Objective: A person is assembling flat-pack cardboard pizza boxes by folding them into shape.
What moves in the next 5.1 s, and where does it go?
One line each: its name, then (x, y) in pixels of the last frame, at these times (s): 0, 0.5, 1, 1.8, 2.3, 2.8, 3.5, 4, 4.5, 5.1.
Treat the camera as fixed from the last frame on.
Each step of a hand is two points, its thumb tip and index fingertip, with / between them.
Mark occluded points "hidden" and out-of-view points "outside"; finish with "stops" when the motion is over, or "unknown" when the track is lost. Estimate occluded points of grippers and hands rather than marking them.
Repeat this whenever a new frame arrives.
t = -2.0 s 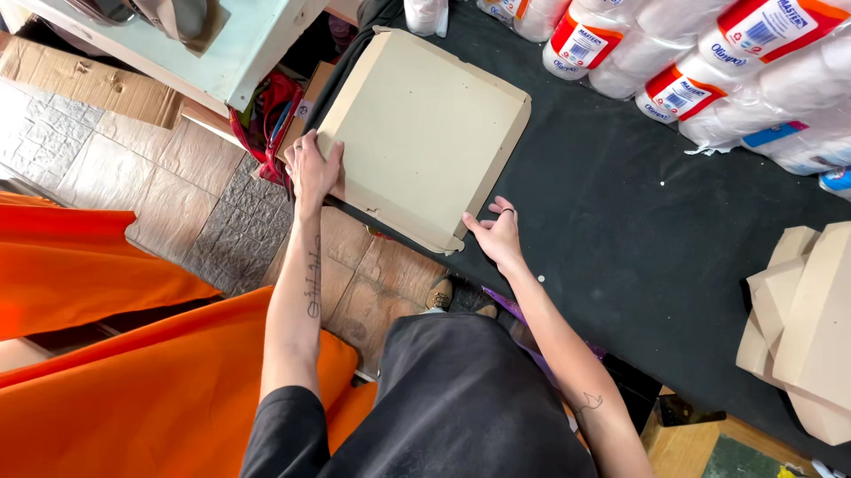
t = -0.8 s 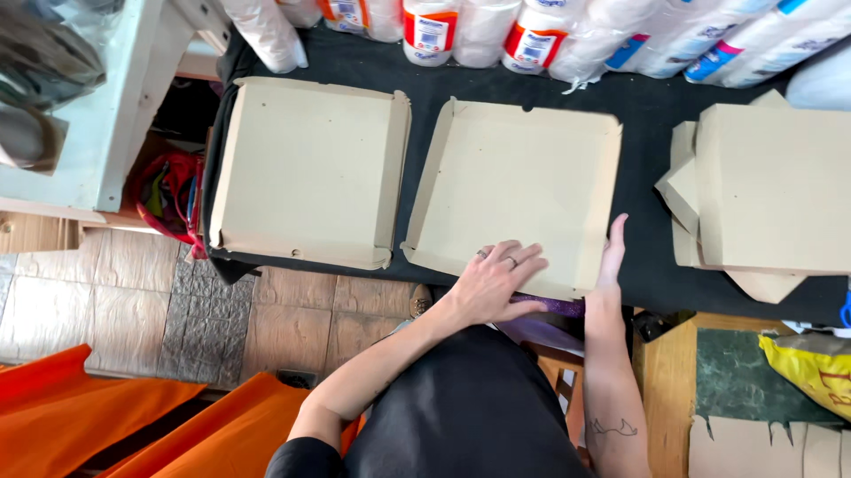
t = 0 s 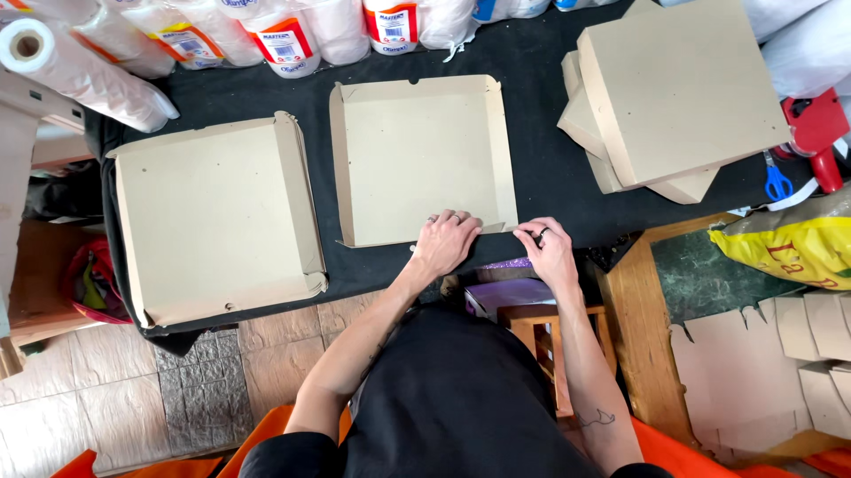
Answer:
left hand: (482, 230)/(474, 231) (474, 227)/(467, 229) (349, 218)/(368, 213) (458, 234)/(450, 233) (456, 228)/(445, 230) (363, 195)/(371, 190) (448, 237)/(440, 229) (446, 229)/(439, 227) (344, 203)/(360, 198) (443, 239)/(429, 231)
right hand: (516, 233)/(517, 229) (499, 233)/(497, 231) (479, 250)/(476, 230) (484, 242)/(486, 240) (490, 239)/(489, 236) (496, 232)/(497, 227) (461, 258)/(464, 250) (472, 242)/(474, 240) (500, 233)/(509, 208) (466, 257)/(471, 252)

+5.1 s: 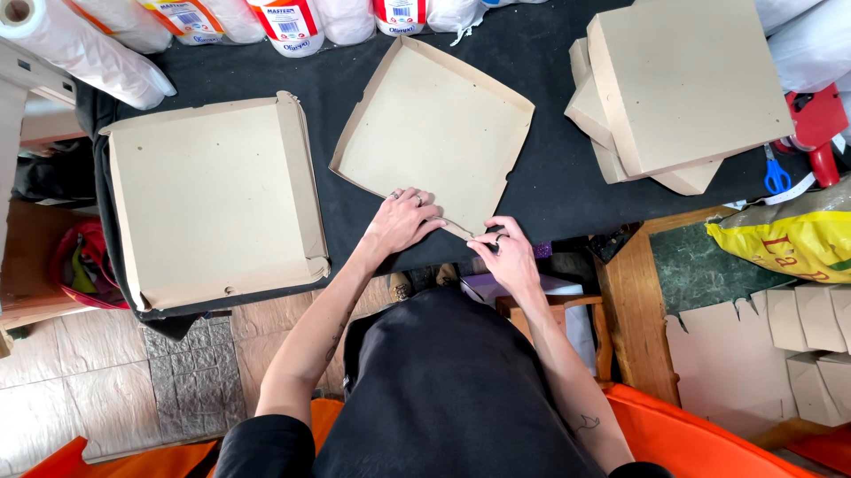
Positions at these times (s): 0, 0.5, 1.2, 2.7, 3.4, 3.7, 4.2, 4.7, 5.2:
brown cardboard pizza box: (433, 135) (432, 134) (438, 139) (675, 79) (677, 81) (656, 90) stops
left hand: (447, 227)/(433, 219) (448, 226)/(439, 225) (352, 193)/(371, 184) (598, 69)/(583, 42) (569, 99)/(548, 98) (428, 209)/(429, 202) (172, 264)/(131, 268) (162, 251)/(105, 260) (167, 251)/(106, 258)
right hand: (470, 245)/(475, 241) (464, 237)/(469, 237) (509, 223)/(514, 202) (741, 143)/(745, 138) (767, 136)/(776, 130) (538, 160)/(540, 154) (310, 242)/(315, 207) (283, 253)/(304, 208) (282, 254)/(304, 207)

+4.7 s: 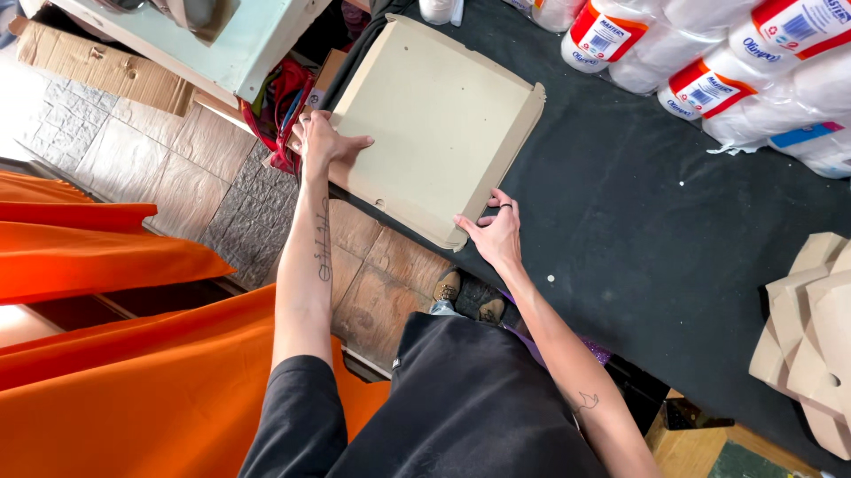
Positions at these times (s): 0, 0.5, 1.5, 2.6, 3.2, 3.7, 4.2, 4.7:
brown cardboard pizza box: (436, 130) (424, 130) (431, 108) (648, 152) (772, 195) (622, 237) (594, 230) (595, 225)
brown cardboard pizza box: hidden hidden hidden (528, 132) (431, 113) (421, 126) (436, 126) (436, 126)
left hand: (371, 143)/(327, 116) (372, 145)/(327, 115) (385, 116)/(363, 89) (509, 183)/(477, 147) (363, 130)/(322, 105) (357, 131)/(321, 114) (577, 267)/(579, 242) (601, 341)/(603, 324)
right hand: (456, 217)/(495, 193) (456, 217)/(496, 193) (468, 219)/(501, 195) (702, 238)/(725, 216) outside (681, 324)/(708, 342) (651, 332)/(654, 328) (662, 353)/(652, 339)

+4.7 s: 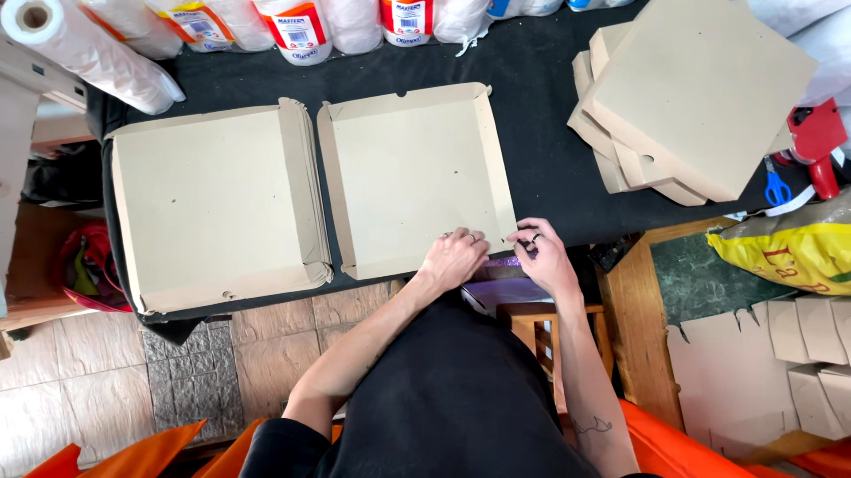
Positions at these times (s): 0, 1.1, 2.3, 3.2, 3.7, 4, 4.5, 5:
brown cardboard pizza box: (418, 181) (414, 172) (426, 147) (446, 150) (422, 151) (428, 153) (434, 146) (420, 152)
left hand: (488, 264)/(480, 250) (343, 228)/(357, 219) (446, 220)/(447, 222) (459, 242)/(445, 234) (459, 234)/(454, 234) (376, 212)/(396, 202) (416, 235)/(404, 222) (454, 235)/(445, 235)
right hand: (524, 242)/(511, 237) (506, 233)/(505, 228) (479, 239)/(486, 237) (463, 256)/(470, 252) (477, 241)/(479, 238) (487, 239)/(490, 237) (451, 254)/(455, 233) (474, 243)/(481, 242)

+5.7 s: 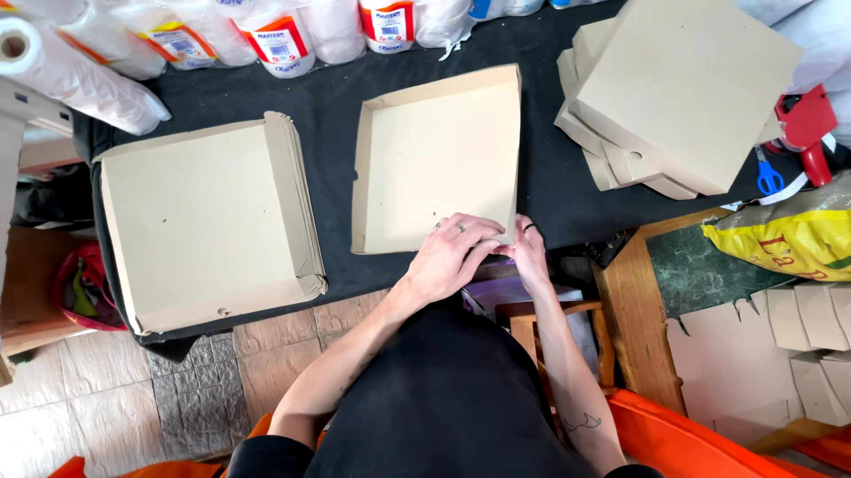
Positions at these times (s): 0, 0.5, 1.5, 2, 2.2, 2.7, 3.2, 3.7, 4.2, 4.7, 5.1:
brown cardboard pizza box: (436, 162) (532, 113) (741, 57) (705, 82) stops
brown cardboard pizza box: (209, 226) (209, 226) (209, 226) (209, 226) (209, 226) (209, 226) (207, 226) (187, 151) (378, 191) (403, 182) (402, 178)
left hand: (494, 242)/(492, 241) (382, 161)/(396, 144) outside/(607, 0) (447, 183)/(445, 176) (304, 254)/(304, 249) (142, 304)/(102, 312) (137, 283)/(82, 292) (55, 269)/(4, 274) (250, 201)/(259, 198) (455, 262)/(452, 248) (472, 241)/(468, 242)
right hand: (518, 213)/(504, 218) (572, 225)/(567, 214) (757, 137)/(770, 145) (531, 211)/(532, 208) (429, 260)/(428, 256) (268, 275)/(285, 248) (265, 251)/(286, 238) (301, 215)/(308, 182) (475, 195)/(479, 186) (501, 254)/(498, 236) (495, 241)/(496, 237)

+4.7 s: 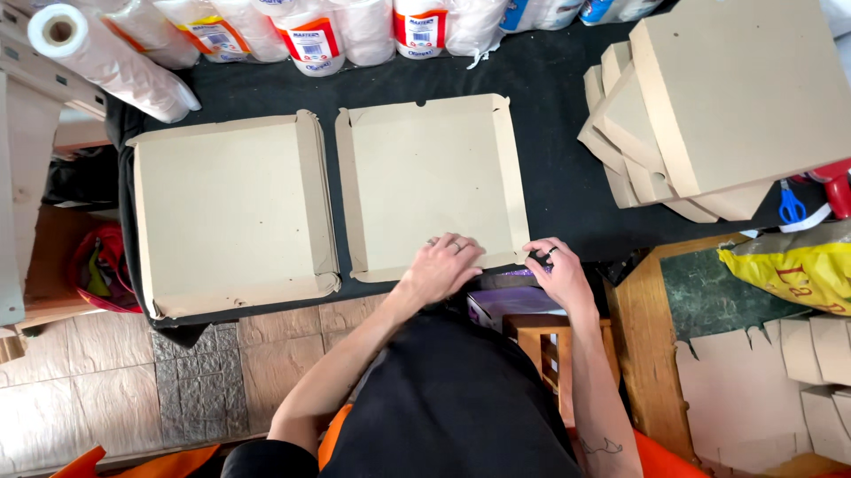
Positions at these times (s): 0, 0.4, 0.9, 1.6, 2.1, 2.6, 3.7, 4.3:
brown cardboard pizza box: (432, 186) (431, 182) (431, 181) (449, 162) (447, 160) (458, 160) stops
left hand: (483, 269)/(479, 255) (499, 250)/(494, 251) (388, 248)/(405, 236) (478, 256)/(466, 250) (435, 232)/(455, 226) (418, 240)/(414, 227) (399, 210)/(414, 203) (445, 250)/(432, 235)
right hand: (527, 264)/(525, 247) (523, 251)/(524, 247) (525, 248)/(525, 243) (492, 273)/(496, 269) (497, 259)/(499, 254) (513, 254)/(521, 231) (503, 264)/(507, 263) (480, 273)/(485, 259)

